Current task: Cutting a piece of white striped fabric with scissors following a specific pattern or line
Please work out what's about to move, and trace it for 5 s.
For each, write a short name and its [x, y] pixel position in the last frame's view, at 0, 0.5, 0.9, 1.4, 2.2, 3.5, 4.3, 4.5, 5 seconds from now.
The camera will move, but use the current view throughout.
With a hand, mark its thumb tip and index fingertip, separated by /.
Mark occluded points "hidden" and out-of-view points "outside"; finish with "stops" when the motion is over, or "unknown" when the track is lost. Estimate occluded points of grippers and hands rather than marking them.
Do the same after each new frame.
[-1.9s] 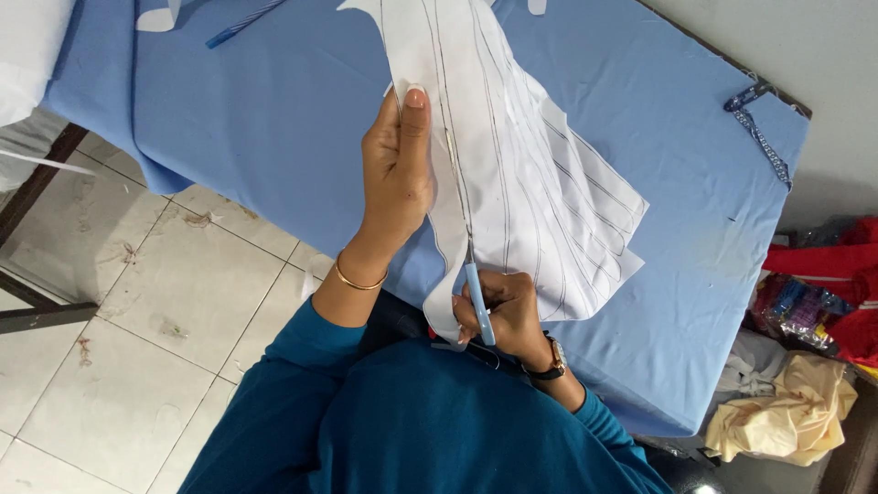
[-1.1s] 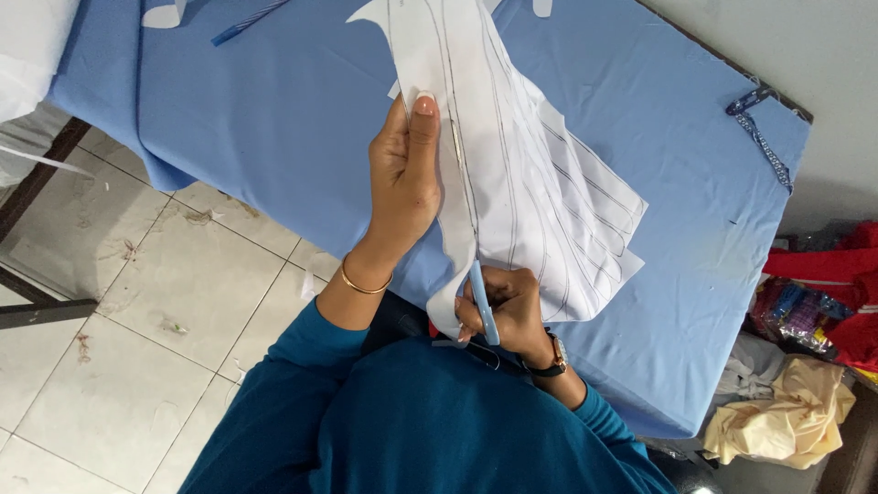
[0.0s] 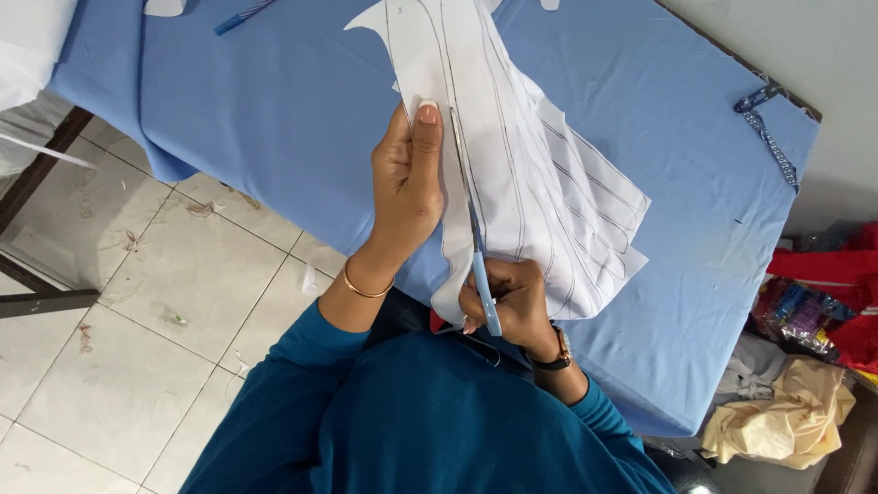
scissors with light blue handles: [476, 236] [472, 235] [469, 233] [463, 232] [458, 228] [455, 215] [455, 209] [456, 208] [455, 251]
white fabric sheet with drawn lines: [532, 170] [530, 170] [525, 171] [520, 171] [511, 173] [509, 175] [508, 176] [510, 176] [511, 167]
left hand: [429, 109]/[442, 92] [411, 80]/[439, 98] [415, 88]/[415, 134] [407, 95]/[408, 140] [398, 105]/[405, 145] [387, 83]/[388, 131] [387, 94]/[378, 144] [389, 92]/[385, 142] [370, 47]/[401, 79]
right hand: [451, 292]/[466, 305] [448, 291]/[472, 304] [443, 289]/[469, 304] [437, 290]/[464, 303] [432, 287]/[457, 299] [432, 278]/[460, 292] [434, 276]/[465, 289] [437, 274]/[462, 288] [458, 334]/[474, 324]

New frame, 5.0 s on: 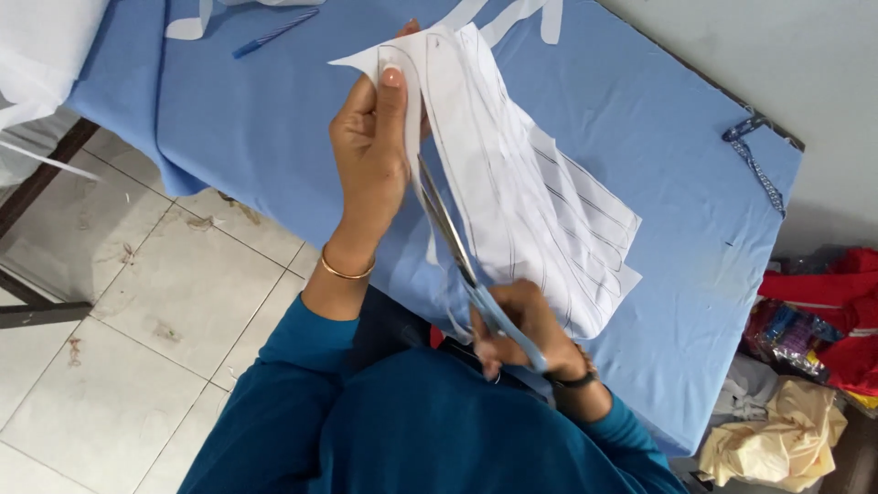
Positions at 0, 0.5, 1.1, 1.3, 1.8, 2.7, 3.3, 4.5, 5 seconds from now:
scissors with light blue handles: [464, 268] [457, 246] [449, 215] [457, 213] [464, 215] [472, 216] [480, 214] [491, 213] [488, 209]
white fabric sheet with drawn lines: [521, 189] [500, 193] [505, 192] [509, 188] [516, 187] [521, 187] [525, 192] stops
left hand: [395, 78]/[419, 107] [347, 118]/[376, 139] [380, 131]/[391, 172] [390, 132]/[398, 180] [401, 135]/[406, 187] [399, 131]/[400, 181] [406, 132]/[405, 180] [418, 142]/[418, 182] [415, 142]/[415, 182]
right hand: [467, 348]/[482, 339] [473, 325]/[476, 321] [453, 307]/[465, 296] [458, 304]/[472, 294] [457, 307]/[476, 306] [473, 289]/[490, 296] [481, 293]/[499, 294] [491, 295]/[512, 289] [487, 287]/[510, 289]

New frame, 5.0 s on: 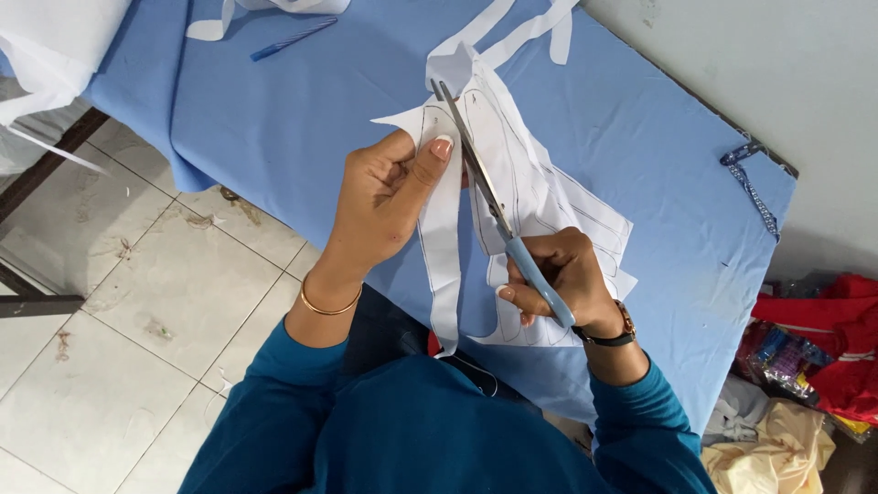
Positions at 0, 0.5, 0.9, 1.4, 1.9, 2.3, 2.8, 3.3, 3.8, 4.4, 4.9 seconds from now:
scissors with light blue handles: [499, 217] [505, 212] [508, 214] [516, 213] [519, 211] [524, 211] [527, 207] [528, 200] [526, 195] [505, 200] [525, 176]
white fabric sheet with drawn lines: [543, 199] [537, 199] [539, 198] [543, 199] [540, 204] [532, 208] [540, 211] [537, 216] [518, 218] [508, 220] [476, 206]
white fabric strip: [439, 226] [424, 221] [427, 219] [421, 218] [413, 220] [404, 218] [399, 208] [392, 207] [382, 204] [366, 212] [331, 234]
left hand: [434, 148]/[431, 187] [437, 143]/[389, 182] [439, 146]/[384, 180] [438, 150]/[379, 184] [438, 158]/[412, 191] [433, 156]/[364, 171] [431, 155]/[359, 165] [432, 155]/[448, 164] [424, 155]/[463, 136] [409, 162]/[398, 189] [355, 192]/[337, 210]
right hand: [496, 293]/[518, 295] [508, 288]/[536, 289] [508, 288]/[537, 292] [520, 284]/[548, 292] [525, 284]/[557, 290] [530, 279]/[564, 284] [534, 273]/[573, 279] [541, 264]/[585, 273] [540, 266]/[586, 267] [518, 270]/[561, 268] [519, 250]/[527, 244]

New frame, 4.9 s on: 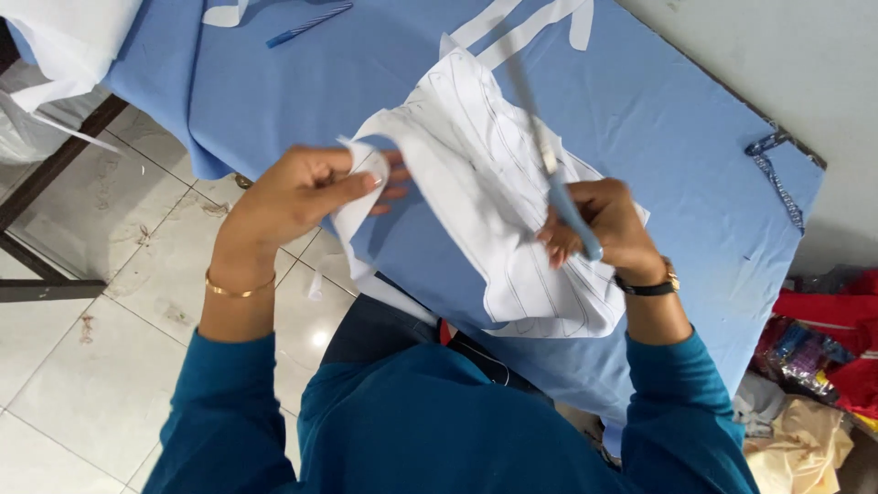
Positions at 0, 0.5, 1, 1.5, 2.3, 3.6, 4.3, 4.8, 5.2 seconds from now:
scissors with light blue handles: [549, 162] [631, 166] [703, 193] [815, 175] [515, 260] [477, 292] [483, 299] stops
white fabric sheet with drawn lines: [501, 192] [506, 196] [541, 188] [642, 202] [632, 208] stops
white fabric strip: [353, 220] [359, 259] [386, 253] [368, 285] [482, 348] [393, 162] [402, 161] [421, 166] [428, 169]
left hand: [377, 178]/[359, 196] [371, 232]/[379, 217] [432, 241]/[426, 218] [382, 266]/[377, 283] [499, 360]/[505, 270] [408, 183]/[406, 123] [417, 182]/[415, 120] [436, 192]/[438, 136] [443, 197]/[443, 140]
right hand: [540, 238]/[549, 233] [609, 215]/[635, 212] [658, 214]/[672, 223] [751, 207]/[795, 240] [477, 341]/[498, 324] [469, 383]/[477, 363] [474, 388]/[485, 364] [469, 377]/[487, 368] [470, 374]/[487, 371]

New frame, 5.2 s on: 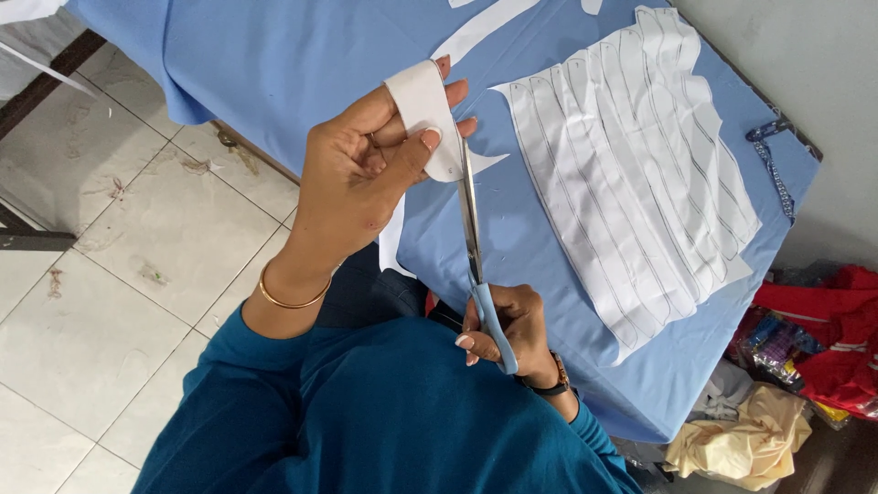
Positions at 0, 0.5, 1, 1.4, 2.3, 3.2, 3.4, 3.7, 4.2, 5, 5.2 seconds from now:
scissors with light blue handles: [473, 262] [473, 264] [466, 264] [472, 266] [465, 264] [456, 265] [484, 256] [563, 192] [543, 189] [446, 328] [500, 324]
white fabric strip: [423, 106] [423, 107] [415, 107] [423, 117] [420, 131] [411, 143] [417, 146] [448, 175] [411, 131] [388, 132] [403, 123]
left hand: [437, 138]/[442, 75] [438, 139]/[446, 77] [432, 144]/[441, 83] [438, 153]/[450, 86] [434, 167]/[450, 105] [427, 183]/[441, 124] [434, 193]/[443, 130] [461, 230]/[478, 169] [428, 170]/[359, 146] [371, 106]/[352, 71] [406, 120]/[384, 60]
right hand: [454, 338]/[471, 337] [449, 330]/[471, 343] [443, 328]/[468, 340] [446, 333]/[472, 343] [440, 324]/[463, 338] [430, 329]/[455, 342] [446, 327]/[455, 333] [452, 256]/[480, 253] [444, 248]/[473, 252] [483, 381]/[487, 383] [502, 371]/[515, 373]

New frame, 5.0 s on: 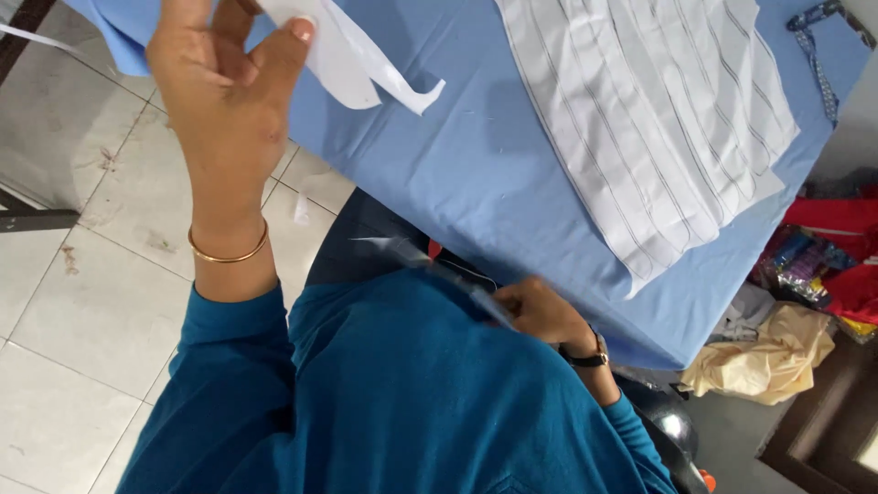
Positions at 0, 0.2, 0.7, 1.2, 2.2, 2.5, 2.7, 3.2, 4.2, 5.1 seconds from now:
scissors with light blue handles: [446, 274] [501, 266] [481, 199] [477, 199] [483, 200] [481, 202] stops
white fabric strip: [333, 48] [347, 32] [416, 39] [420, 40] [425, 35] [422, 37] [421, 39] [424, 45] [429, 65] [429, 30]
left hand: [308, 15]/outside [351, 28]/outside [444, 107]/outside [446, 106]/outside [453, 103]/outside [451, 100]/outside [451, 102]/outside [449, 111]/outside [452, 137]/[442, 33] [456, 144]/[453, 45]
right hand: [488, 325]/[492, 326] [505, 314]/[520, 315] [458, 283]/[474, 264] [450, 273]/[471, 269] [453, 264]/[476, 270] [451, 263]/[472, 275] stops

